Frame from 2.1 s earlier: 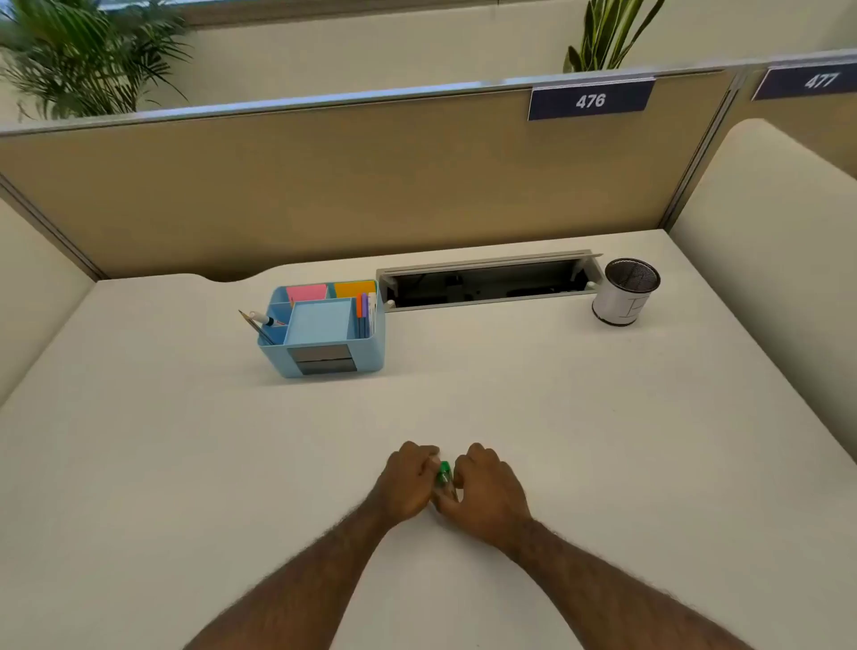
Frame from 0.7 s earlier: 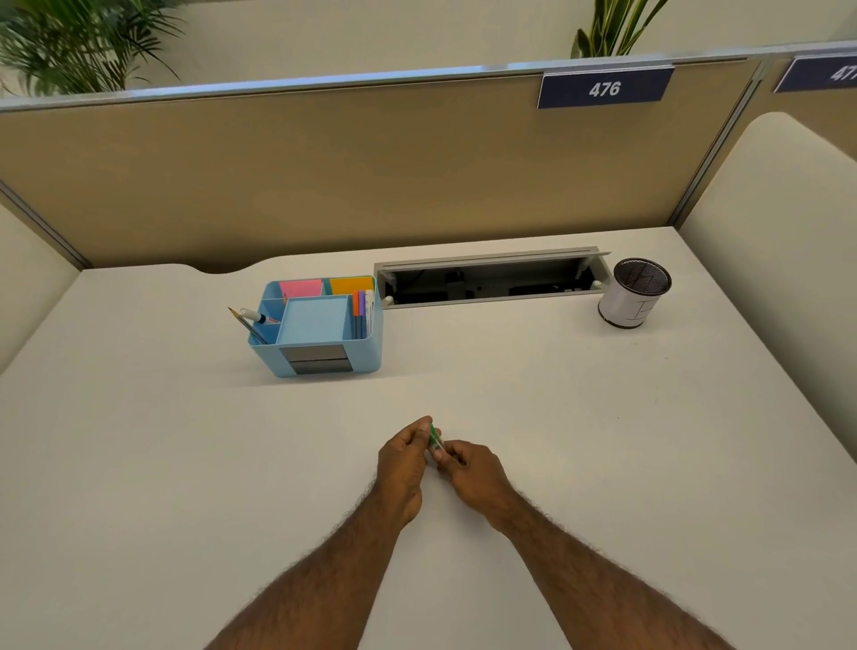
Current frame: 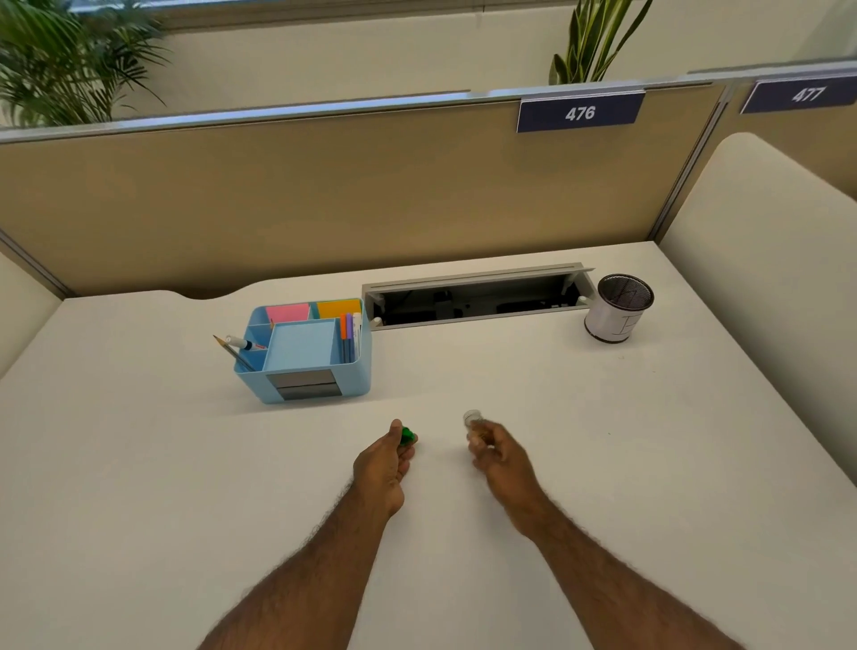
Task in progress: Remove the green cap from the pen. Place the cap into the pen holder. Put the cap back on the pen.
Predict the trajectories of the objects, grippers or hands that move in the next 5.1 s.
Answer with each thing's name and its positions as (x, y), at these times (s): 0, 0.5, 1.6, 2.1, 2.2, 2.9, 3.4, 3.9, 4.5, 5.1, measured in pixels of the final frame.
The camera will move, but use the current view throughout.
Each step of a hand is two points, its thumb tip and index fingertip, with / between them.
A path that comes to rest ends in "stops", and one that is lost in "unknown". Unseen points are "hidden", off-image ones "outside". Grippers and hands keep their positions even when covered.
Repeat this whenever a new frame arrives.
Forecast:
clear tube-shaped pen body: (473, 421) (589, 290) (633, 294) (635, 285) (633, 288) (577, 289) (454, 406) (424, 432) (420, 438) (420, 437)
right hand: (470, 437)/(466, 425) (587, 312)/(593, 292) (643, 298)/(652, 266) (641, 281)/(649, 259) (641, 292)/(651, 267) (590, 296)/(592, 289) (467, 415)/(466, 405) (432, 437)/(432, 426) (423, 442)/(427, 433) (428, 438)/(423, 441)

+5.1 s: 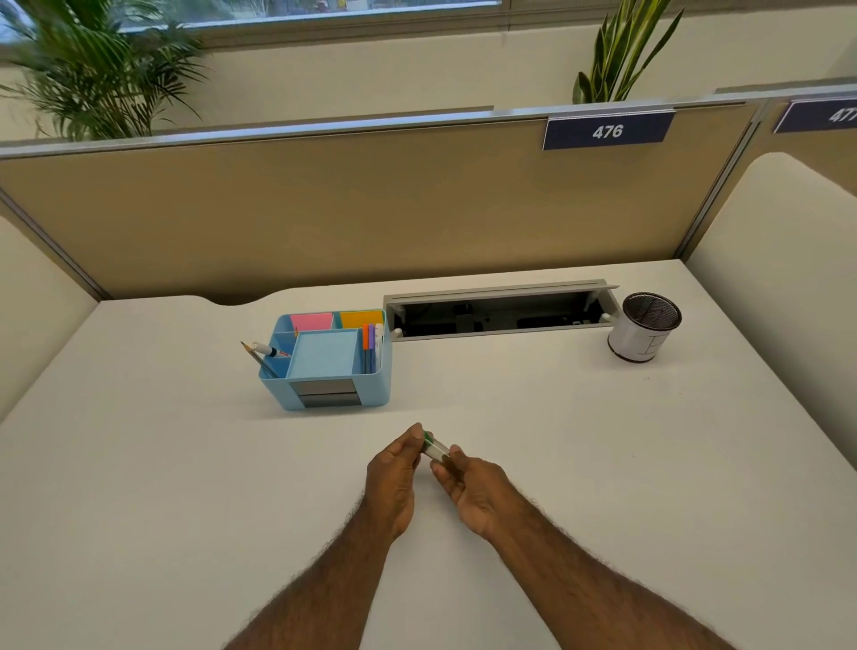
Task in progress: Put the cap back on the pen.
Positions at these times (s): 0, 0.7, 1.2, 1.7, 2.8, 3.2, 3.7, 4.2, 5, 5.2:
green cap: (427, 438) (440, 434) (424, 419) (417, 410) (412, 407) (390, 406) (382, 392) (382, 393) (377, 392) (384, 394)
clear tube-shaped pen body: (439, 452) (449, 456) (439, 438) (428, 428) (419, 429) (405, 437) (387, 412) (392, 408) (395, 402) (401, 402)
left hand: (420, 438)/(425, 430) (431, 437)/(437, 425) (413, 423)/(424, 412) (406, 412)/(419, 401) (402, 410)/(415, 399) (378, 412)/(396, 397) (377, 372)/(377, 381) (374, 393)/(376, 392) (373, 377)/(367, 388) (380, 382)/(373, 393)
right hand: (447, 452)/(442, 455) (459, 465)/(446, 478) (435, 421)/(441, 442) (437, 413)/(411, 451) (416, 406)/(391, 422) (390, 409)/(383, 419) (374, 399)/(384, 385) (393, 382)/(395, 393) (368, 402)/(391, 387) (373, 402)/(394, 388)

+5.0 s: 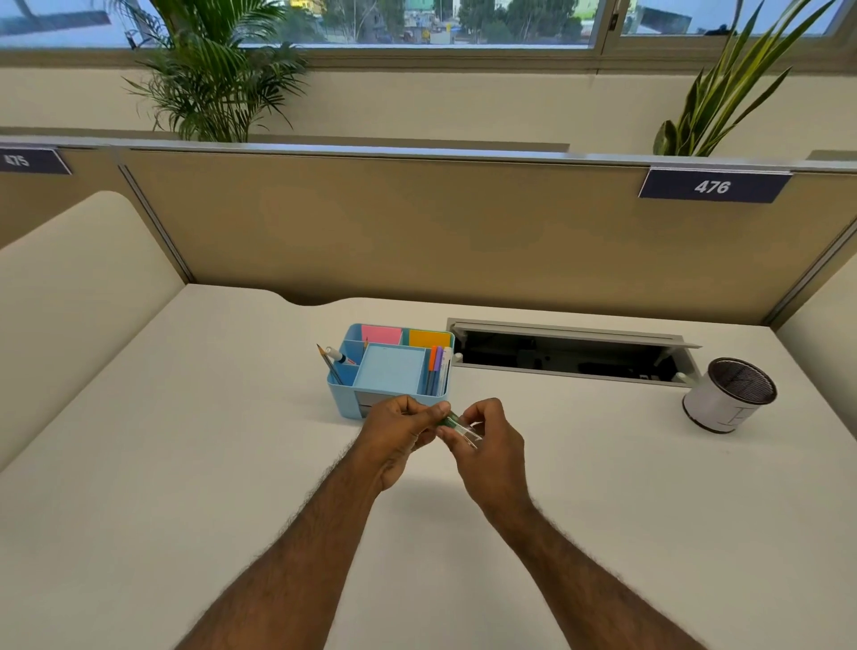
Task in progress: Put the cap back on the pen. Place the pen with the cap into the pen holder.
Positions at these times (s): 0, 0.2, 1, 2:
green cap: (449, 418) (455, 422) (429, 335) (410, 366)
clear tube-shaped pen body: (466, 432) (471, 433) (415, 361) (387, 365)
left hand: (446, 402)/(438, 413) (452, 408)/(443, 419) (386, 405)/(362, 370) (382, 415)/(360, 369)
right hand: (439, 427)/(464, 416) (444, 428)/(466, 418) (420, 342)/(435, 334) (400, 375)/(408, 349)

